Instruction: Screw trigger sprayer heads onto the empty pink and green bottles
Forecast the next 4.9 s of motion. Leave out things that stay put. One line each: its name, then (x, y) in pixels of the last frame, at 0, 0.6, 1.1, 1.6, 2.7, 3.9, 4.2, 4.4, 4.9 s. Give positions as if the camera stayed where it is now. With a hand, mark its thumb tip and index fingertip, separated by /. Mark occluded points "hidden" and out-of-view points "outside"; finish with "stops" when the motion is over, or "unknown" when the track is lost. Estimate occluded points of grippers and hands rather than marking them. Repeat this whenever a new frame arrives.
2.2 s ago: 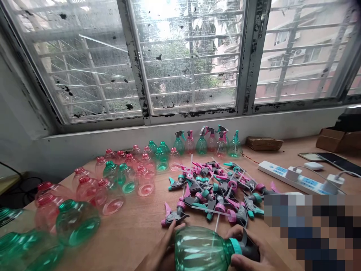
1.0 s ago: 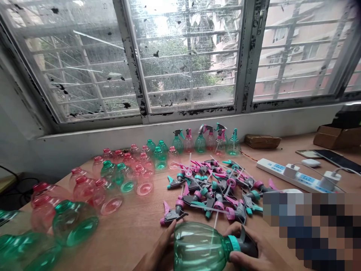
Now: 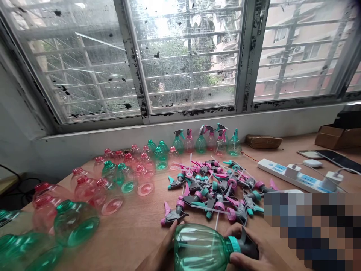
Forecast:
teal and gray sprayer head: (246, 246) (246, 247) (246, 247) (246, 248) (246, 249) (250, 254) (249, 248) stops
left hand: (175, 226)/(189, 219) (171, 228)/(187, 221) (177, 216)/(190, 217) (178, 225)/(191, 226) outside/(179, 224) outside/(180, 227) outside/(175, 225) (175, 248)/(183, 222) outside/(181, 221)
right hand: (231, 257)/(226, 245) (231, 259)/(227, 245) (232, 259)/(225, 244) (231, 260)/(224, 245) (229, 266)/(223, 243) outside/(228, 248) (235, 258)/(230, 245) (233, 253)/(228, 244) (230, 258)/(227, 243)

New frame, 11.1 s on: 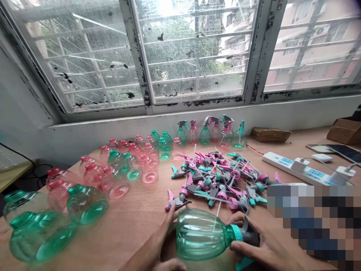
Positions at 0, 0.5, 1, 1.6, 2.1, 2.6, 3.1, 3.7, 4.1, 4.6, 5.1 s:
left hand: (182, 269)/(178, 204) outside/(179, 205) outside/(180, 205) (182, 260)/(182, 207) (183, 262)/(180, 207) (183, 260)/(180, 207) (180, 259)/(181, 209) (179, 256)/(182, 208) (185, 266)/(177, 203) stops

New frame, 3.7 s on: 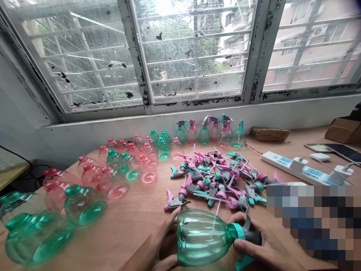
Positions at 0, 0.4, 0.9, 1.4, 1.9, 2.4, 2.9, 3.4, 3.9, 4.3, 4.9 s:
green plastic bottle: (202, 238) (200, 238) (201, 238) (201, 238) (202, 240) (202, 239) (203, 240) (202, 241) (203, 242) (203, 241) (205, 245)
teal and gray sprayer head: (249, 234) (247, 236) (247, 236) (247, 236) (247, 235) (247, 235) (247, 235) (247, 235) (248, 236) (247, 235) (250, 242)
left hand: (178, 257)/(181, 208) (184, 266)/(177, 203) (182, 267)/(178, 206) (182, 267)/(181, 207) (184, 268)/(178, 207) outside/(180, 208) outside/(182, 210) outside/(180, 209) outside/(180, 210) outside/(178, 206) outside/(184, 210)
right hand: (234, 241)/(229, 231) (232, 244)/(228, 232) (229, 244)/(229, 233) (230, 243)/(229, 233) (230, 242)/(229, 233) (230, 242)/(230, 234) (230, 242)/(229, 234) (230, 241)/(229, 234) (229, 243)/(229, 234) (230, 243)/(230, 234) (231, 233)/(236, 245)

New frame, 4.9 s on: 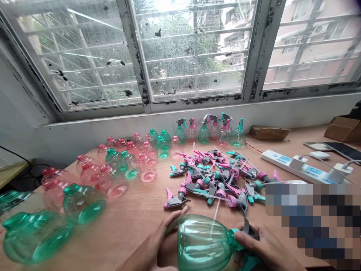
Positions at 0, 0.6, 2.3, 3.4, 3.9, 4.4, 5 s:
green plastic bottle: (204, 243) (204, 243) (201, 239) (203, 139) stops
teal and gray sprayer head: (249, 239) (248, 238) hidden (205, 120) (208, 123) stops
left hand: outside/(183, 208) (182, 269)/(186, 219) outside/(177, 218) (176, 226)/(188, 209) (188, 254)/(187, 204) (181, 231)/(190, 206) (179, 218)/(192, 211)

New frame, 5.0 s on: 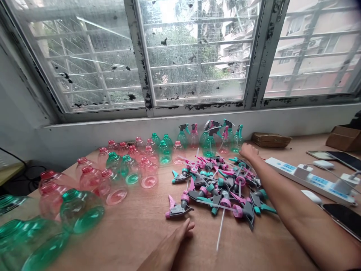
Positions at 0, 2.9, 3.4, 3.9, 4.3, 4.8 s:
pink plastic bottle: (148, 174) (165, 174) (166, 173) (170, 187) (152, 201) (169, 216)
pink and gray sprayer head: (274, 189) (274, 189) (274, 189) (268, 175) (263, 165) (257, 151)
left hand: (183, 229)/(196, 222) (172, 172)/(165, 159) (174, 176)/(168, 163) (179, 211)/(168, 150) (164, 241)/(152, 172) outside/(163, 181)

